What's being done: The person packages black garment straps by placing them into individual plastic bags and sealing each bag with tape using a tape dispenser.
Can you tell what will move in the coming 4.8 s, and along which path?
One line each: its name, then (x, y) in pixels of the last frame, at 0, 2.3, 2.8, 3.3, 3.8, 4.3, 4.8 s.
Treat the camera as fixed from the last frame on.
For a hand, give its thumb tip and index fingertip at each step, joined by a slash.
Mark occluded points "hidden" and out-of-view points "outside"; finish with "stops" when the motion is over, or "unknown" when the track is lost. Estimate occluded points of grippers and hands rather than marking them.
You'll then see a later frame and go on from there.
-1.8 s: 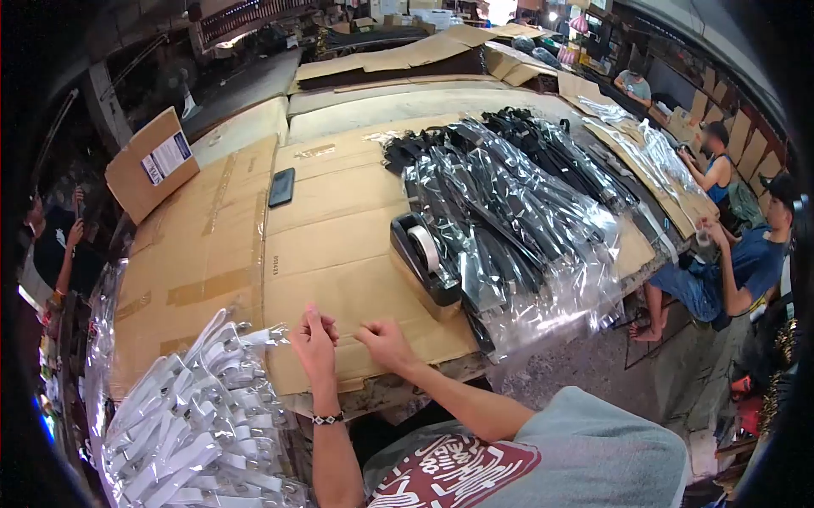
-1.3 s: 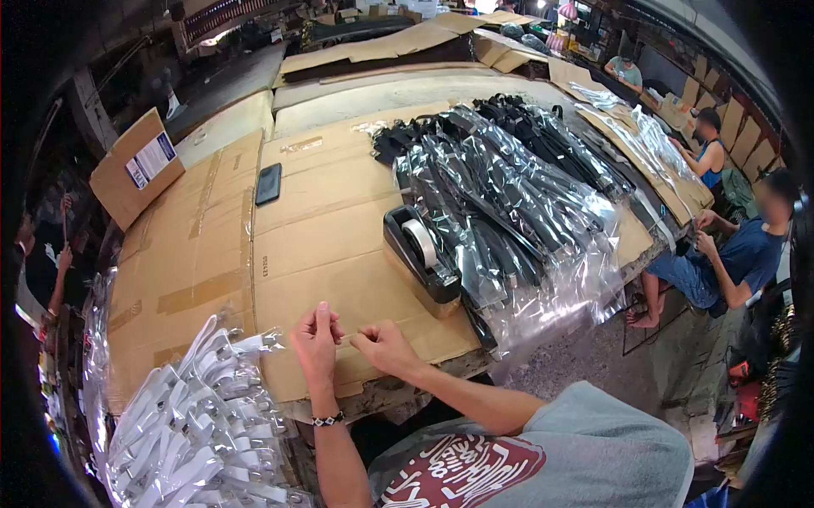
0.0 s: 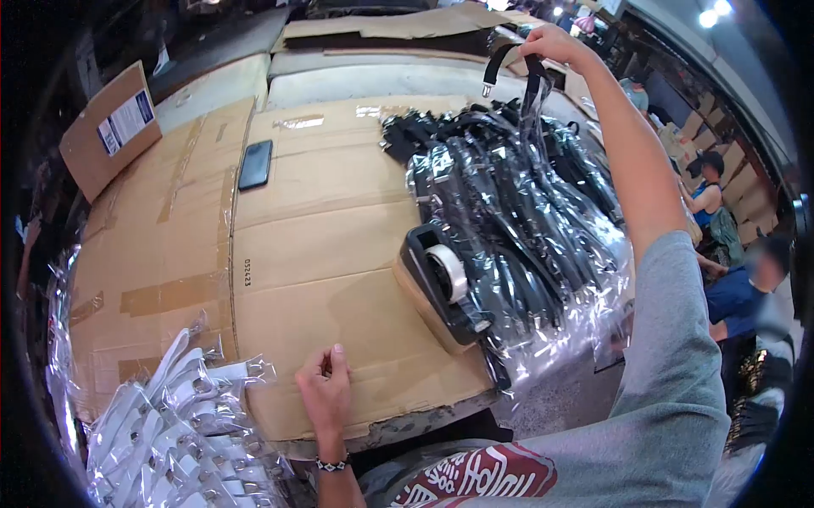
black suspender strap in clear plastic sleeves: (534, 79) hidden outside (426, 488) (418, 476) (416, 483) (396, 467)

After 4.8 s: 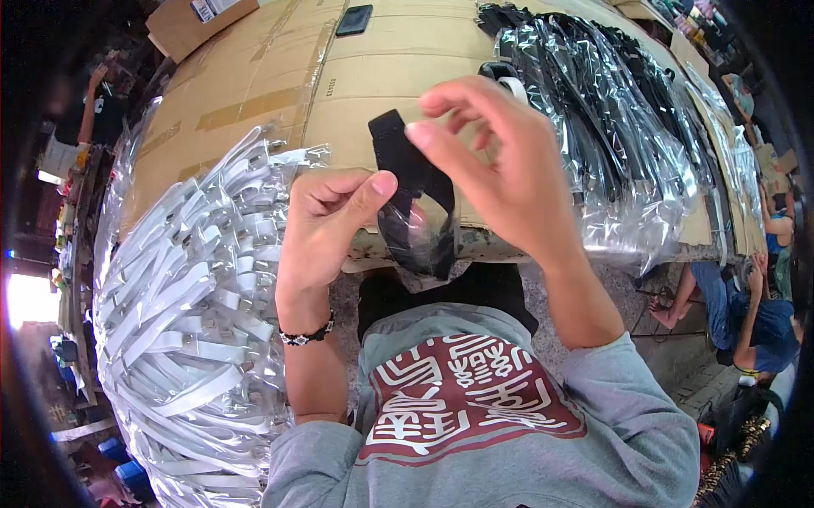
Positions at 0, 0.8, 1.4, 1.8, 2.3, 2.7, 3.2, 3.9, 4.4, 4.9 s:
black suspender strap in clear plastic sleeves: (410, 180) (396, 164) (394, 171) (391, 171) (397, 172) (400, 170) (390, 164) (380, 156) stops
left hand: (386, 180)/(401, 201) (378, 155)/(403, 175) (372, 164)/(395, 185) (369, 167)/(391, 180) (371, 172)/(390, 182) (380, 176)/(394, 192) (368, 162)/(391, 172) (369, 177)/(357, 132) (374, 168)/(362, 125) (365, 159)/(379, 159)
right hand: (425, 134)/(442, 118) (430, 214)/(439, 209) (422, 234)/(428, 223) (416, 241)/(428, 237) (427, 215)/(426, 206) (439, 204)/(440, 198) (404, 143)/(400, 149) (393, 143)/(393, 142) (399, 147)/(402, 150) (401, 148)/(409, 151)

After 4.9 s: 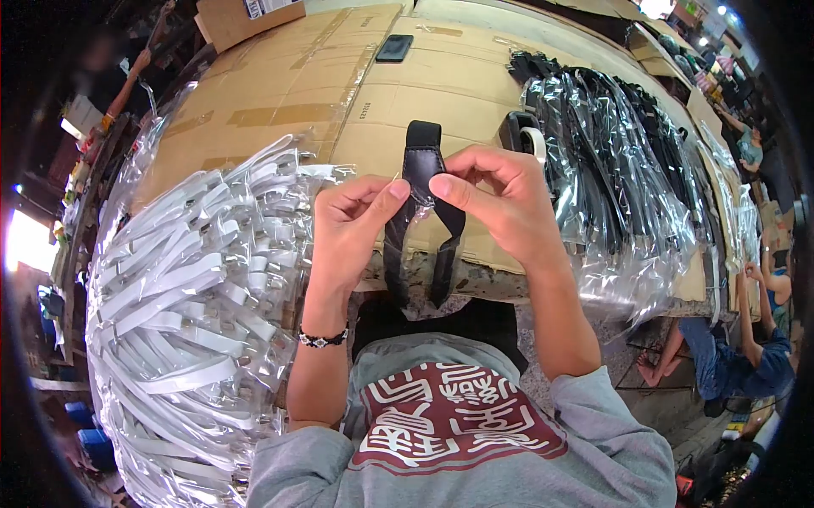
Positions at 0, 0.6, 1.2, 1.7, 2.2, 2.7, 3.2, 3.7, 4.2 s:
black suspender strap in clear plastic sleeves: (421, 187) (414, 190) (369, 176) (382, 183) (389, 195) (392, 204) (396, 210) (397, 214) (402, 221)
left hand: (401, 186)/(412, 189) (394, 183)/(405, 188) (338, 168)/(351, 167) (363, 176)/(364, 175) (368, 186)/(367, 187) (373, 205)/(372, 206) (376, 210)/(377, 212) (376, 213)/(378, 214) (387, 222)/(389, 220)
right hand: (437, 183)/(442, 186) (439, 185)/(431, 171) (427, 252)/(426, 247) (420, 228)/(414, 224) (413, 209)/(409, 207) (410, 210)/(412, 216) (413, 218)/(420, 221) (412, 231)/(420, 230) (417, 224)/(423, 224)

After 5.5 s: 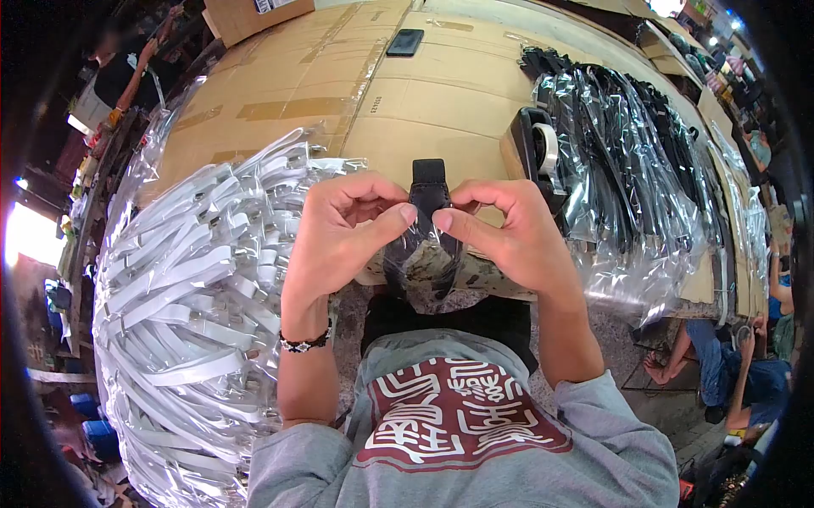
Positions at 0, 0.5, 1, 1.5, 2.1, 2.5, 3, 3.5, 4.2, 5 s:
black suspender strap in clear plastic sleeves: (426, 216) (424, 219) (438, 198) (435, 204) (437, 211) (441, 205) stops
left hand: (410, 213)/(409, 207) (412, 220)/(406, 211) (415, 199)/(419, 189) (413, 205)/(414, 193) (423, 206)/(418, 202) (421, 213)/(422, 209) (425, 218)/(422, 210) (430, 217)/(426, 208) (427, 210)/(421, 207) (424, 212)/(422, 204)
right hand: (439, 222)/(450, 219) (430, 229)/(446, 226) (442, 203)/(446, 205) (441, 207)/(448, 211) (436, 219)/(443, 219) (440, 211)/(445, 214) (440, 211)/(440, 210) (440, 210)/(442, 209) (440, 223)/(446, 219) (441, 214)/(442, 213)

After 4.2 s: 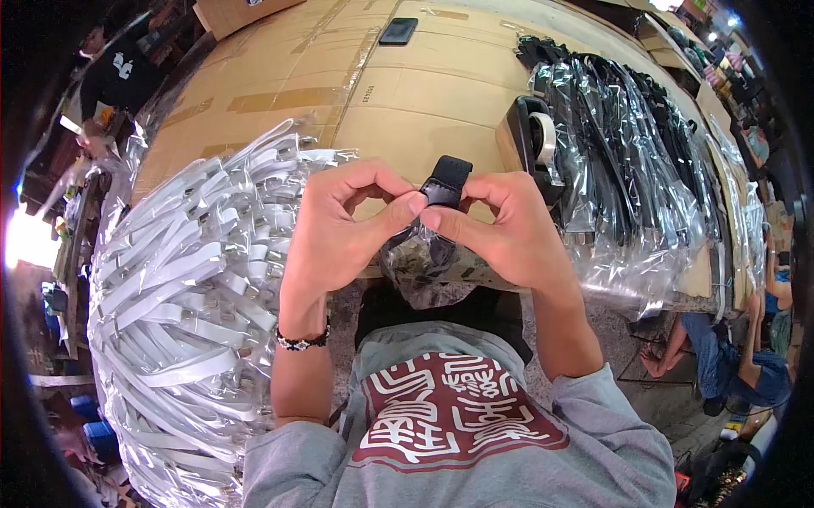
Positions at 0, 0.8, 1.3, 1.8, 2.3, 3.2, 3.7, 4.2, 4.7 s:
black suspender strap in clear plastic sleeves: (435, 207) (436, 201) (444, 197) (438, 202) (423, 198) (426, 202) (415, 199) (421, 205) (415, 202)
left hand: (419, 203)/(413, 200) (417, 205)/(414, 197) (420, 200)/(420, 191) (426, 222)/(424, 212) (417, 210)/(417, 206) (425, 219)/(419, 219) (409, 209)/(406, 206) (417, 218)/(414, 216) (408, 208)/(407, 210)
right hand: (433, 217)/(439, 212) (434, 207)/(436, 206) (441, 202)/(443, 203) (438, 207)/(441, 210) (453, 202)/(445, 191) (441, 203)/(446, 201) (474, 187)/(459, 192) (452, 207)/(450, 206) (447, 216)/(447, 207)

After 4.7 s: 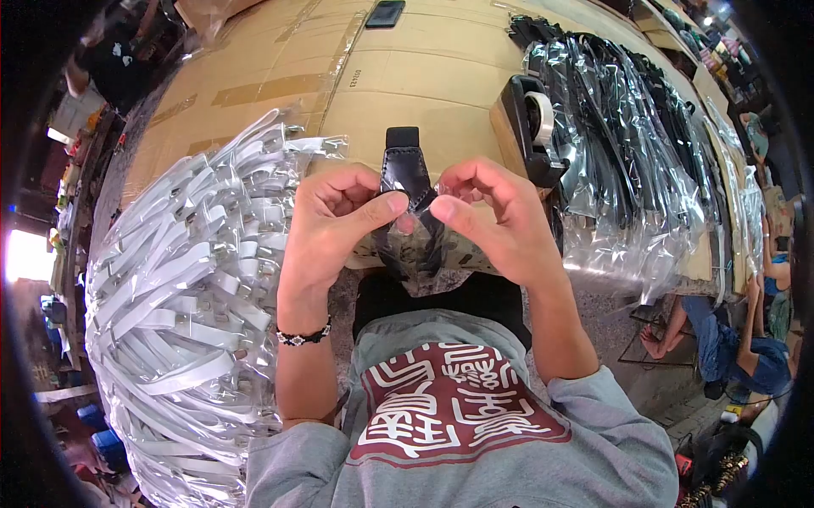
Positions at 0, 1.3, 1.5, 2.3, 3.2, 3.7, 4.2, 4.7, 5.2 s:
black suspender strap in clear plastic sleeves: (407, 190) (409, 195) (408, 194) (416, 197) (419, 207) (420, 206) (422, 206) (427, 213) (436, 208)
left hand: (400, 198)/(398, 200) (400, 204)/(394, 199) (401, 206)/(396, 200) (411, 209)/(404, 203) (415, 217)/(410, 210) (420, 218)/(415, 211) (413, 211)/(413, 210) (418, 217)/(413, 221) (415, 200)/(418, 211)
right hand: (442, 205)/(442, 195) (432, 222)/(433, 214) (432, 218)/(430, 207) (429, 214)/(432, 207) (437, 209)/(437, 202) (435, 205)/(437, 200) (436, 209)/(440, 203) (431, 224)/(447, 217) (440, 211)/(442, 209)

